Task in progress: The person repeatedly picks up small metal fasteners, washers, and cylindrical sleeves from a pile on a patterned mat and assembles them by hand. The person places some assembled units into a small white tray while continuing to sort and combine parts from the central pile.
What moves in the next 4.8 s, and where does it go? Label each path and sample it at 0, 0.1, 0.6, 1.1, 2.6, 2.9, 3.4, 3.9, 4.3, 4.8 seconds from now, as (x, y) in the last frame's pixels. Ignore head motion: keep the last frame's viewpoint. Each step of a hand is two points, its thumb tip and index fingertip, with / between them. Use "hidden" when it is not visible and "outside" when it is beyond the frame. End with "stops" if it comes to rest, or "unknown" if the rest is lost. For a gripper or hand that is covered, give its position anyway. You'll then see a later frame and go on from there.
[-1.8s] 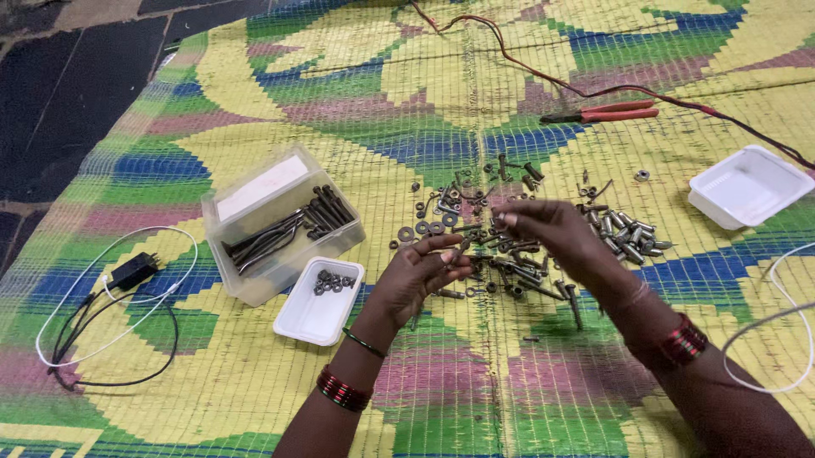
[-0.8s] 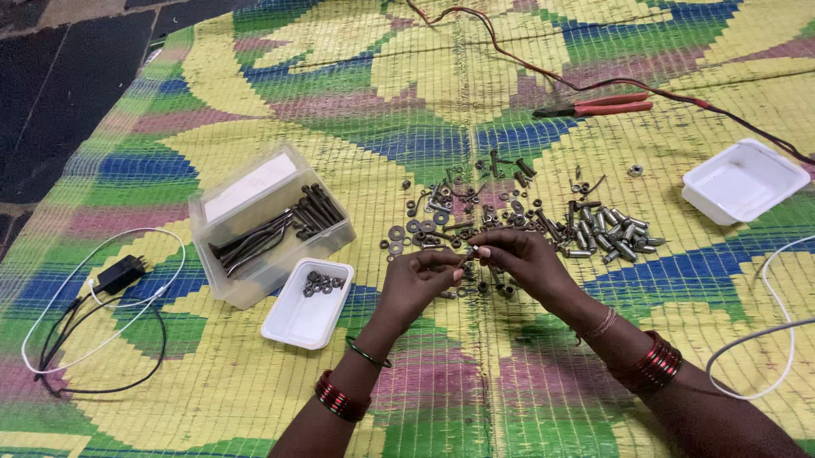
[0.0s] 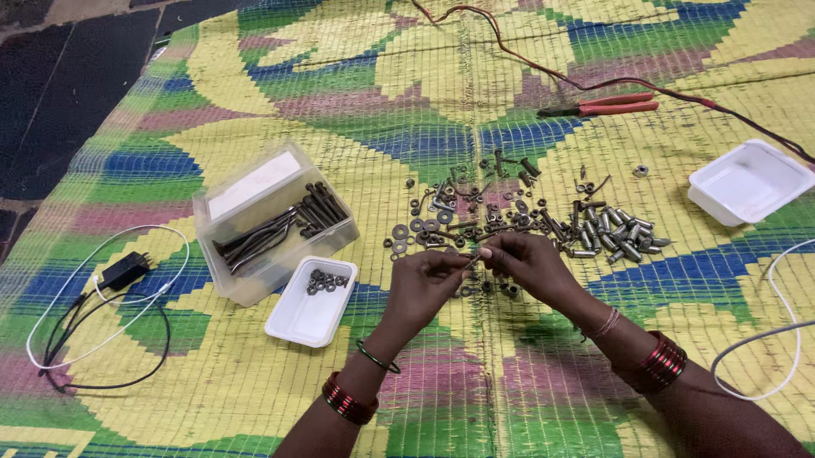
small dark bolt: (471, 263) (471, 263) (471, 257) (470, 263) (461, 254) (413, 237) (405, 233) (411, 233) (454, 247) (461, 249)
left hand: (465, 274)/(465, 262) (467, 273)/(468, 260) (464, 265)/(468, 257) (464, 272)/(462, 262) (452, 257)/(452, 249) (419, 241)/(414, 235) (407, 235)/(401, 232) (410, 239)/(405, 234) (448, 256)/(445, 246) (456, 263)/(453, 252)
right hand: (484, 254)/(482, 257) (483, 251)/(487, 265) (488, 253)/(477, 241) (483, 259)/(477, 254) (498, 249)/(490, 240) (507, 215)/(502, 210) (448, 183)/(438, 184) (429, 174)/(429, 177) (475, 246)/(466, 235) (477, 251)/(469, 239)

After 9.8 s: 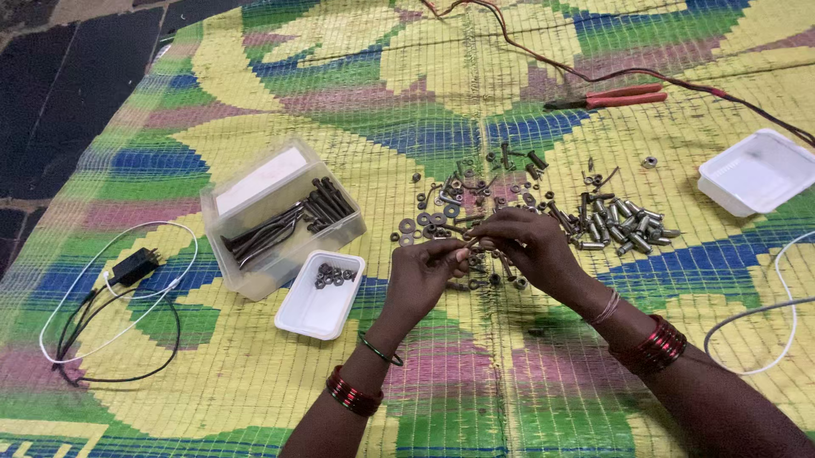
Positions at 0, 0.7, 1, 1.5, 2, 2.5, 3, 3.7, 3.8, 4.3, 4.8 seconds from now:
left hand: (464, 254)/(466, 247) (467, 257)/(467, 248) (469, 256)/(468, 244) (468, 254)/(476, 256) (470, 260)/(477, 258) (476, 258)/(474, 247) (470, 256)/(473, 257) (467, 255)/(478, 268) (464, 251)/(477, 263) (462, 253)/(473, 250) (462, 253)/(471, 250)
right hand: (484, 245)/(473, 233) (485, 246)/(478, 235) (491, 244)/(478, 227) (492, 247)/(479, 236) (488, 254)/(486, 242) (483, 243)/(499, 256) (496, 243)/(485, 238) (515, 223)/(505, 221) (512, 233)/(508, 238) (535, 251)/(541, 260) (548, 260)/(562, 269)

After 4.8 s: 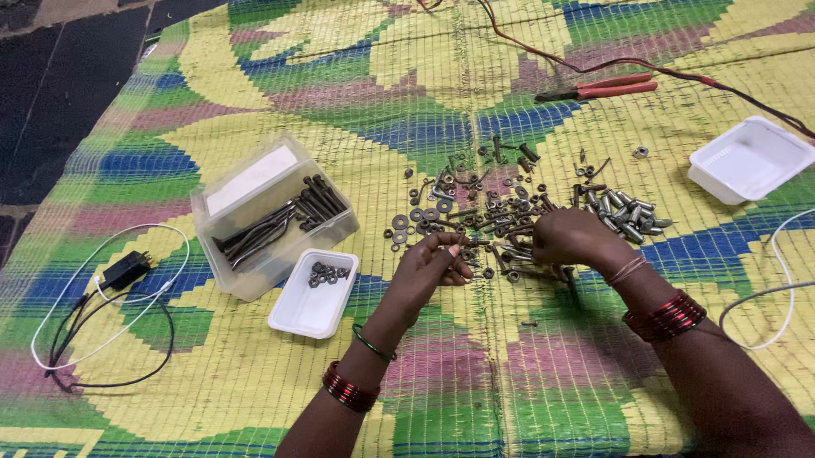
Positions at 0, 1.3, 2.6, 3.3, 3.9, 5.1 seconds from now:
small dark bolt: (467, 246) (423, 249) hidden hidden hidden hidden
shiny silver bolt: hidden (485, 232) (462, 236) stops
left hand: (455, 248)/(464, 244) (408, 259)/(410, 255) (451, 248)/(452, 245) (451, 246)/(452, 243) (448, 242)/(448, 235) (446, 241)/(449, 234)
right hand: (542, 253)/(556, 261) (494, 241)/(502, 247) (483, 235)/(474, 217) (480, 239)/(463, 208) (486, 223)/(473, 213) (484, 233)/(475, 223)

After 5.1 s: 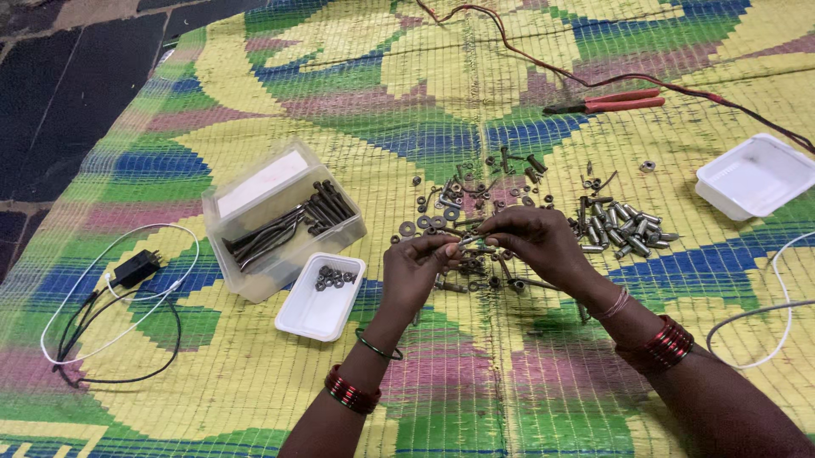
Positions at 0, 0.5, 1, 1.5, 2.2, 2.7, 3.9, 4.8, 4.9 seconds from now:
shiny silver bolt: (467, 242) (469, 243) (469, 244) (449, 230) (446, 235) (441, 227) (447, 231) (465, 232) (465, 232)
silver hex nut: hidden hidden hidden hidden hidden (534, 205) hidden (483, 226) (483, 227)
left hand: (453, 247)/(456, 240) (456, 250)/(458, 240) (456, 249)/(459, 240) (444, 236)/(443, 225) (440, 238)/(439, 227) (434, 231)/(433, 220) (441, 235)/(441, 226) (449, 242)/(449, 230) (449, 242)/(449, 231)
right hand: (492, 240)/(483, 230) (491, 240)/(482, 231) (491, 238)/(482, 233) (556, 178)/(548, 176) (566, 184)/(560, 188) (534, 207)/(536, 206) (518, 212)/(517, 204) (487, 235)/(480, 222) (486, 236)/(480, 223)

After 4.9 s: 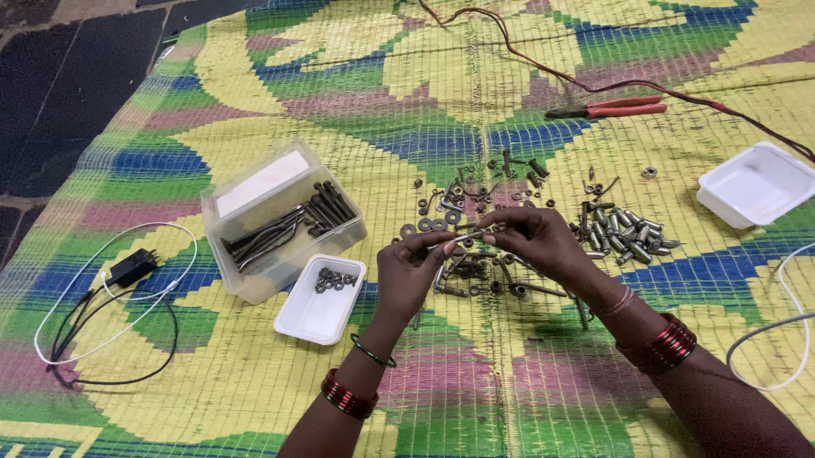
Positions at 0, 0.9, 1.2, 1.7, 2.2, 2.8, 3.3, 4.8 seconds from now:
right hand: (487, 241)/(481, 227) (495, 239)/(487, 229) (497, 236)/(488, 232) (493, 230)/(484, 239) (494, 241)/(488, 240) (491, 244)/(487, 240) (489, 241)/(486, 247) (490, 247)/(482, 236)

